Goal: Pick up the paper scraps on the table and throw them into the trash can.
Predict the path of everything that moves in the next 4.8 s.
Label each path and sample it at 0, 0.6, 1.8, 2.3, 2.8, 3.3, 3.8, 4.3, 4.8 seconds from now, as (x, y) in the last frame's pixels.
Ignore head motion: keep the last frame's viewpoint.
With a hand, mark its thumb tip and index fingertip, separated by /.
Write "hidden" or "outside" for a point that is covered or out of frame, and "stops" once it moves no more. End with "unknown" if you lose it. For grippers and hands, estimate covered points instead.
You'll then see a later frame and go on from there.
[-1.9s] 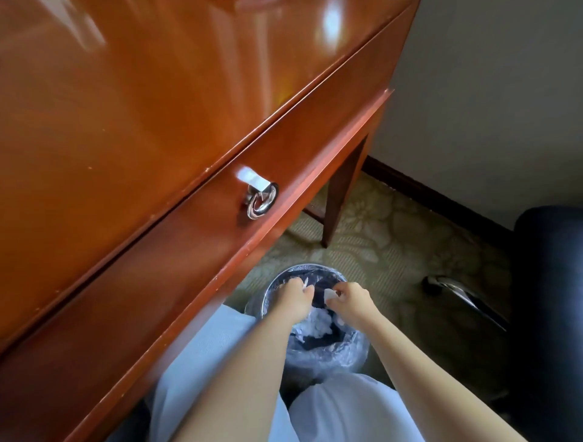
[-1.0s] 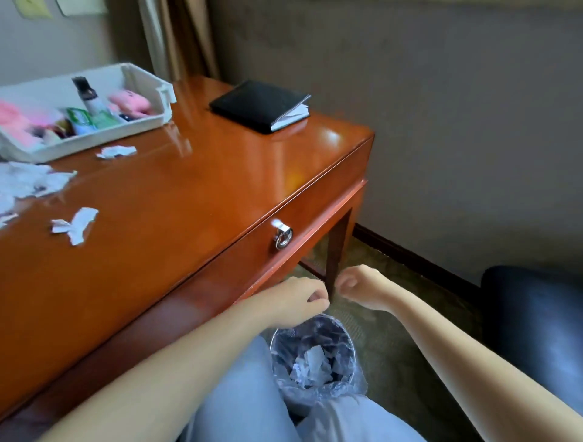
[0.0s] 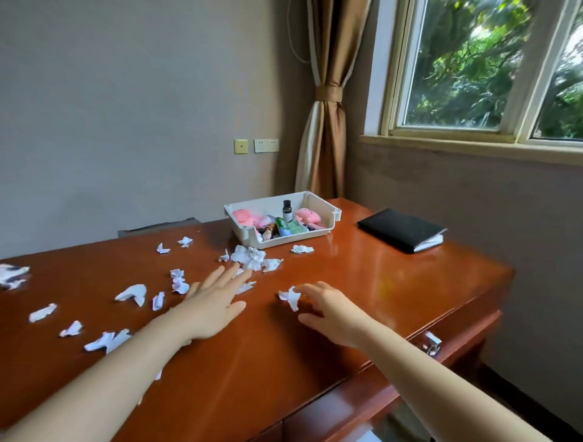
bunch of crumpled white paper scraps: (252, 259) (250, 260) (256, 265) (257, 267) (260, 269) (276, 249) (388, 263) (506, 369) outside
left hand: (246, 298)/(253, 264) (250, 273)/(238, 244) (247, 257)/(251, 253) (252, 265)/(256, 244) (247, 263)/(251, 262) (268, 252)/(267, 255) (389, 266)/(381, 274) (504, 367)/(493, 375) outside
right hand: (297, 312)/(290, 285) (268, 269)/(264, 262) (261, 268)/(259, 262) (263, 269)/(264, 260) (275, 273)/(271, 272) (296, 247)/(292, 240) (404, 270)/(404, 274) (538, 384)/(539, 394) outside

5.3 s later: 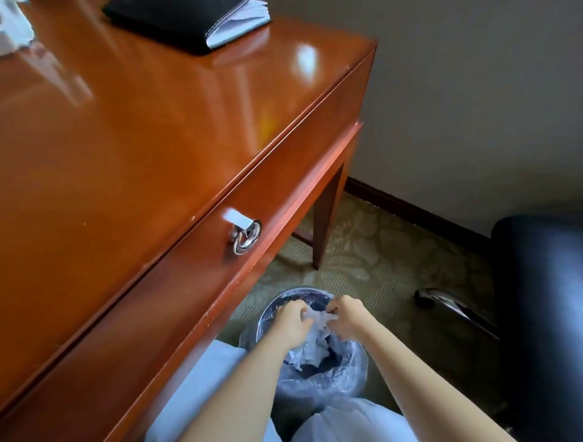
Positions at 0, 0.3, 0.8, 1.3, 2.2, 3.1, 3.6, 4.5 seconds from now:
bunch of crumpled white paper scraps: (318, 318) (304, 355) (304, 355) (304, 355) hidden hidden hidden hidden
left hand: (310, 316)/(309, 314) (314, 322)/(312, 308) (313, 305)/(314, 282) outside unknown
right hand: (333, 320)/(328, 317) (335, 320)/(340, 325) (324, 287)/(314, 265) (92, 292)/(92, 251) outside outside outside outside

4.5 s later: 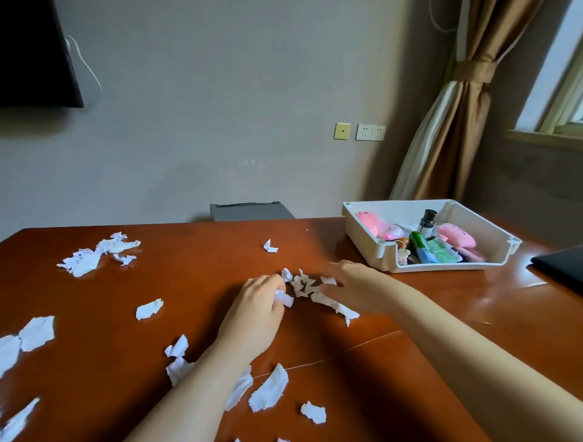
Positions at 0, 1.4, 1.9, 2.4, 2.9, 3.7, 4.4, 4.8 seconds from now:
handful of torn white paper scraps: (282, 298) (299, 282) (426, 262) outside outside outside outside outside
handful of small white paper scraps: (314, 290) (348, 265) (533, 250) outside outside outside outside outside
left hand: (277, 286)/(285, 286) (293, 271)/(296, 275) (422, 252)/(418, 274) outside outside outside outside outside
right hand: (317, 285)/(310, 271) (341, 262)/(338, 272) (488, 250)/(495, 280) outside outside outside outside outside

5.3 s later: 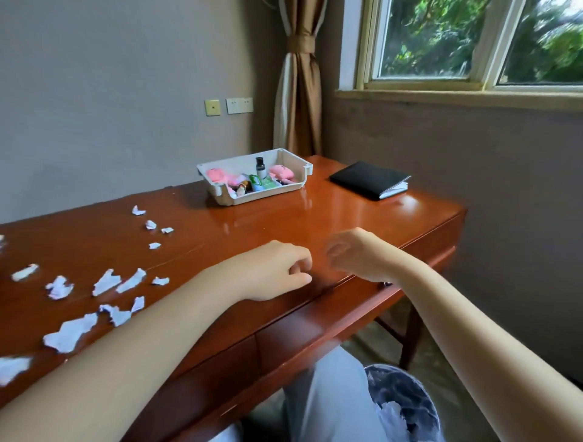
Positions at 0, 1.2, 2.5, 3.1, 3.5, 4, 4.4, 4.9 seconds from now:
clump of large white paper scraps: (91, 324) (91, 324) (58, 350) (69, 304) (171, 262) (343, 290) (391, 340) (397, 368)
torn white paper pieces: hidden (59, 337) (56, 326) (114, 287) (200, 244) (375, 271) (424, 330) (425, 368)
left hand: (313, 272)/(313, 268) (16, 372)/outside outside (1, 314)/(17, 301) (137, 256)/(144, 250) (330, 282)/(344, 279) (380, 328)/(393, 329) (380, 354)/(393, 359)
right hand: (331, 260)/(319, 254) (36, 379)/(55, 315) (67, 319)/(59, 327) (110, 290)/(106, 294) (182, 246)/(186, 247) (363, 275)/(362, 275) (416, 333)/(412, 334) (424, 371)/(416, 369)

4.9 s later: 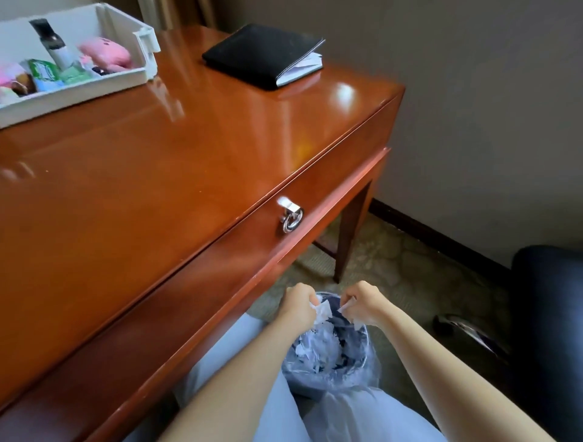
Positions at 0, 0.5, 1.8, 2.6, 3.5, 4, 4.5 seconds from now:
clump of large white paper scraps: (321, 313) (319, 350) hidden hidden hidden hidden hidden
torn white paper pieces: (350, 309) (329, 353) hidden hidden hidden hidden hidden
left hand: (300, 304)/(316, 303) (321, 309)/(322, 301) unknown
right hand: (350, 310)/(341, 311) (345, 304)/(346, 307) outside outside outside outside outside

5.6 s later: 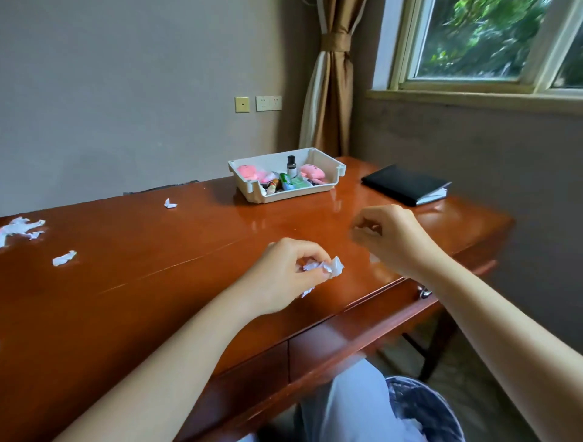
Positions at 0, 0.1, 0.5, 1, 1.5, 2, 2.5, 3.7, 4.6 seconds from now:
handful of white paper bits: (324, 269) (358, 284) (436, 356) (422, 398) (407, 434) (407, 434) (407, 434) hidden hidden
handful of tiny white paper bits: (372, 239) (405, 255) (475, 341) (456, 385) (435, 393) hidden hidden hidden hidden
small folded white paper scrap: (169, 204) (169, 204) (169, 204) (169, 204) (169, 204) (169, 204) (169, 204) (169, 204) (156, 207)
left hand: (332, 269)/(336, 276) (371, 284)/(373, 290) (461, 352)/(453, 359) (439, 381)/(433, 388) (427, 381)/(424, 373) (447, 365)/(443, 363) (395, 289)/(399, 287) (90, 247)/(58, 233) (30, 238)/outside
right hand: (348, 228)/(348, 232) (383, 244)/(383, 248) (452, 321)/(455, 328) (447, 373)/(446, 375) (449, 385)/(440, 382) (461, 347)/(448, 347) (407, 266)/(396, 267) (161, 233)/(156, 218) (157, 206)/(155, 211)

